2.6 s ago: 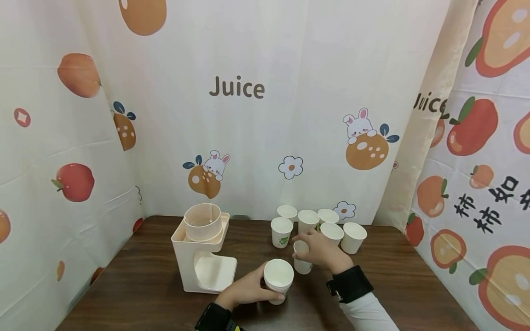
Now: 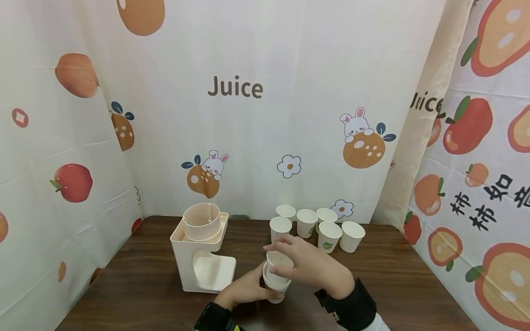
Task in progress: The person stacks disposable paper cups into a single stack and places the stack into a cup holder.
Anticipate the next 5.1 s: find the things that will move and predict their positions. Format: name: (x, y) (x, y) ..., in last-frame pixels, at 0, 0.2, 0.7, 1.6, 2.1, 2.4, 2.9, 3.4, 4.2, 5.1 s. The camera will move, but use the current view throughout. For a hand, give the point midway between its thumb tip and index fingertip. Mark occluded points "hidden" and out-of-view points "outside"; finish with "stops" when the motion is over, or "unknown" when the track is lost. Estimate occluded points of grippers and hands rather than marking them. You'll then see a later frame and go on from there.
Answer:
white paper cup with green logo: (279, 266) (278, 268) (275, 274) (275, 276) (276, 275) stops
right hand: (268, 262) (267, 264) (266, 270) (266, 277) (267, 272) (272, 265) (272, 248) (273, 237) (272, 225) (268, 227)

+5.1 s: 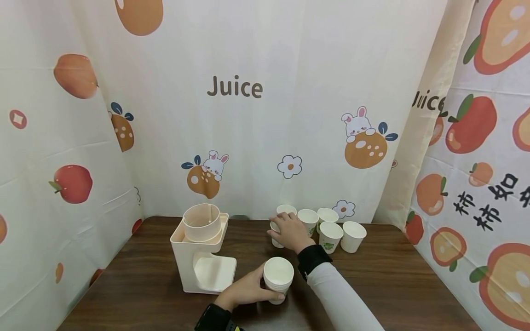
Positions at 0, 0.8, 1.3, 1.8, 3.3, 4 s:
white paper cup with green logo: (277, 234) (279, 236) (283, 245) (288, 250) (297, 252) (302, 249)
right hand: (269, 227) (270, 231) (275, 240) (280, 247) (289, 245) (294, 240)

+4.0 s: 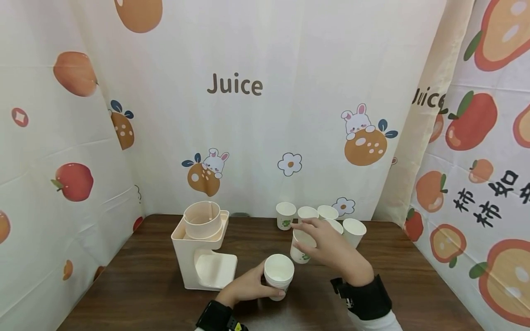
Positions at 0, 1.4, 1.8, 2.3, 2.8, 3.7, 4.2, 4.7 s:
white paper cup with green logo: (302, 246) (282, 261) (280, 265) (277, 270) (276, 273) (276, 274) (278, 271) (278, 269)
right hand: (294, 237) (270, 253) (268, 259) (266, 265) (267, 271) (267, 272) (272, 263) (279, 251)

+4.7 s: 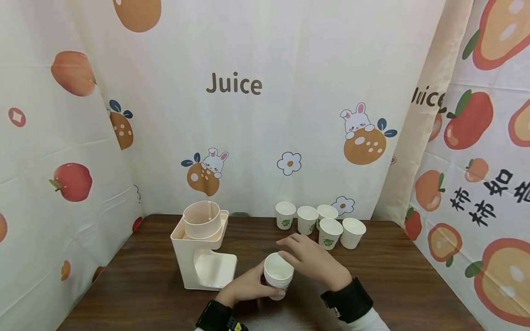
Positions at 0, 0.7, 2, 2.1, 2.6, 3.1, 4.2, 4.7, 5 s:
white paper cup with green logo: (285, 215) (285, 215) (283, 217) (282, 216) (283, 217) (282, 218) (282, 226) (283, 231) (285, 236)
right hand: (279, 251) (283, 234) (278, 211) (278, 211) (278, 210) (276, 215) (275, 222) (275, 227) (277, 233)

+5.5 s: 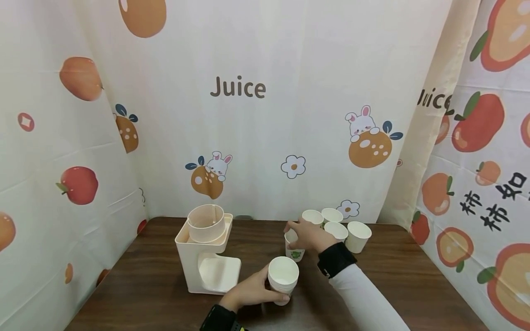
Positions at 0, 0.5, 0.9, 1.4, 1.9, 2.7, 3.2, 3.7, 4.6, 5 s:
white paper cup with green logo: (294, 246) (295, 249) (294, 249) (296, 246) (303, 243) (308, 239) (305, 242) (292, 252) (286, 264) (284, 269)
right hand: (287, 243) (288, 246) (288, 245) (290, 243) (295, 240) (302, 236) (298, 241) (283, 254) (275, 268) (274, 273)

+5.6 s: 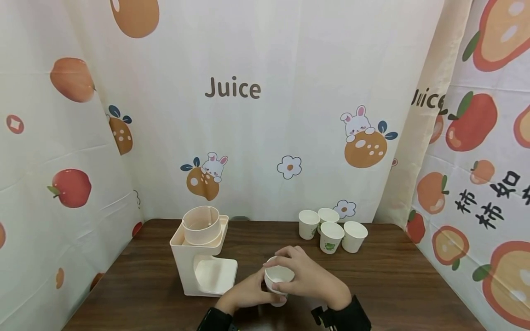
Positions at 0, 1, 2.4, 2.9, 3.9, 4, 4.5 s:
right hand: (268, 278) (279, 265) (324, 235) (327, 229) (323, 229) stops

